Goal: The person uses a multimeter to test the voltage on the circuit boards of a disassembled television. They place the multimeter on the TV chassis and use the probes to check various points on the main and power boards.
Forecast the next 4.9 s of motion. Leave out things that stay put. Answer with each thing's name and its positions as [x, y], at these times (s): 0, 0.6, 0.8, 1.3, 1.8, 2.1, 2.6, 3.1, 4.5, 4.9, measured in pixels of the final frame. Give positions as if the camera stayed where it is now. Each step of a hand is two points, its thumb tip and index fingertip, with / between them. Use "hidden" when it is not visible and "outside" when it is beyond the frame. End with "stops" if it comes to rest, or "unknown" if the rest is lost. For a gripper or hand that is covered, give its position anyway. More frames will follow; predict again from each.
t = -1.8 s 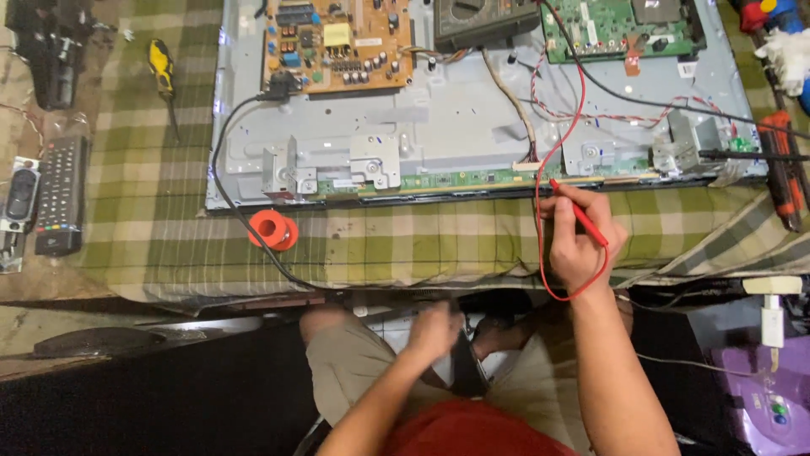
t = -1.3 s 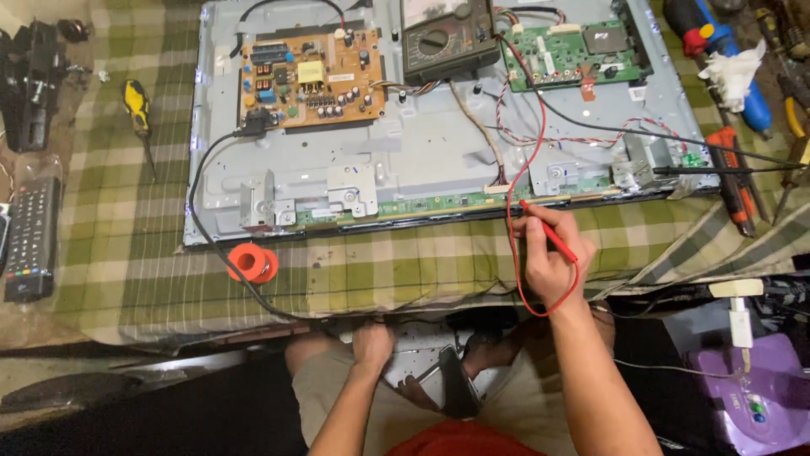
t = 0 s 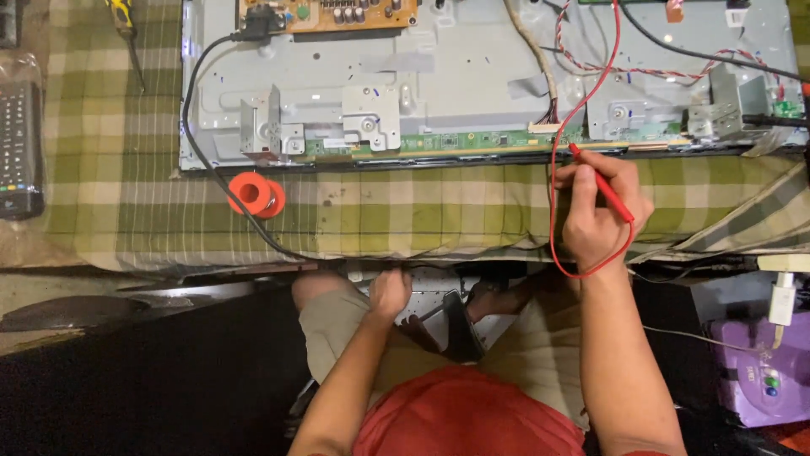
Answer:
left hand: [406, 277]/[401, 289] [405, 279]/[401, 290] [408, 288]/[401, 298] [415, 289]/[407, 294] stops

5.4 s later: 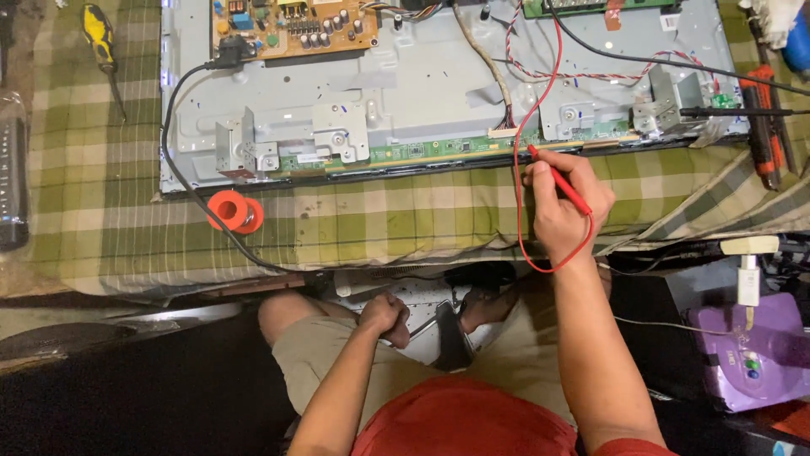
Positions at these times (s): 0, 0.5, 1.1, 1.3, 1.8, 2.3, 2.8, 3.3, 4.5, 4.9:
red multimeter test probe: [561, 181] [579, 183] [580, 182] [589, 179] [583, 176] [609, 180] [613, 180] [617, 177] [609, 175] [596, 176]
left hand: [398, 303]/[394, 306] [397, 302]/[391, 304] [396, 300]/[391, 304] [397, 300]/[390, 302] [398, 301]/[391, 301] [396, 298]/[393, 298] [313, 301]/[289, 291] [318, 289]/[284, 293] [318, 291]/[289, 295] [314, 292]/[294, 296]
right hand: [546, 159]/[541, 155] [561, 159]/[554, 156] [566, 157]/[560, 154] [573, 156]/[568, 153] [569, 154]/[563, 151] [596, 157]/[590, 155] [600, 158]/[597, 152] [606, 154]/[602, 147] [593, 151]/[588, 147] [577, 154]/[575, 148]

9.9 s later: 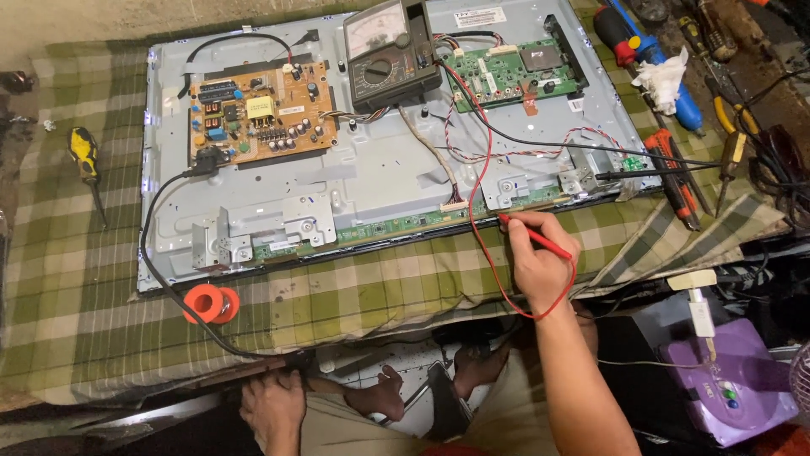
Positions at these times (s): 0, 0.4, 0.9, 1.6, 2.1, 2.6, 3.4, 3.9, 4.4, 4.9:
red multimeter test probe: [535, 237] [501, 269] [502, 257] [501, 253] [501, 252] [499, 252] [588, 226] [578, 225] [575, 225] [569, 225]
right hand: [519, 221]/[514, 219] [474, 260]/[468, 243] [478, 240]/[483, 229] [475, 235]/[475, 225] [477, 235]/[476, 226] [477, 236]/[474, 227] [566, 208]/[562, 210] [559, 208]/[555, 210] [557, 209]/[554, 210] [550, 209]/[549, 205]

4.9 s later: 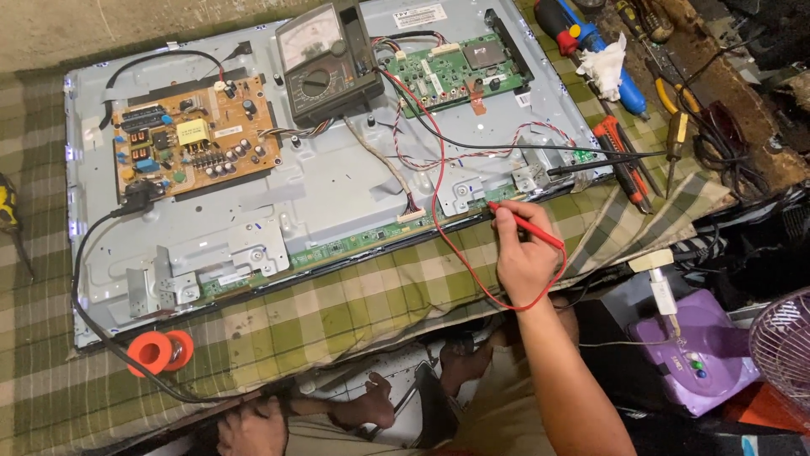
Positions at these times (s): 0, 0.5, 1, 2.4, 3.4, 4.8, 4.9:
red multimeter test probe: [526, 225] [525, 224] [526, 226] [526, 228] [511, 235] stops
right hand: [506, 211]/[505, 206] [503, 210]/[503, 205] [504, 212]/[503, 209] [505, 214]/[502, 210] [487, 221]/[482, 218] stops

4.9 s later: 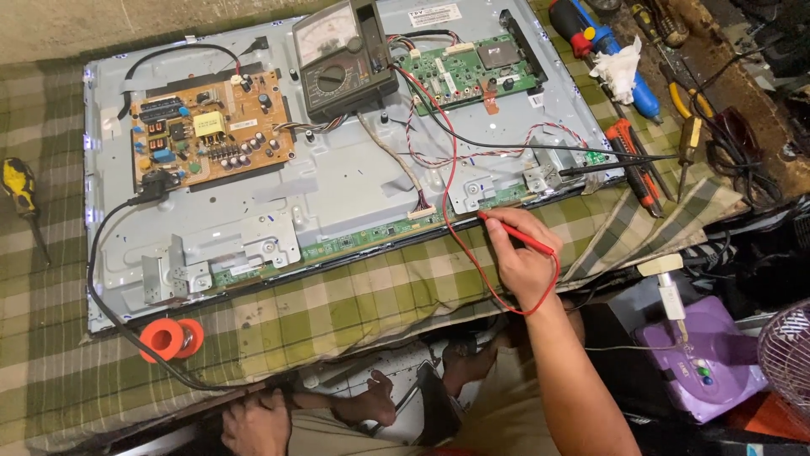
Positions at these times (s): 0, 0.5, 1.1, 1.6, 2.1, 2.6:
right hand: [491, 218]/[487, 215] [491, 218]/[487, 215] [477, 230]/[477, 225] stops

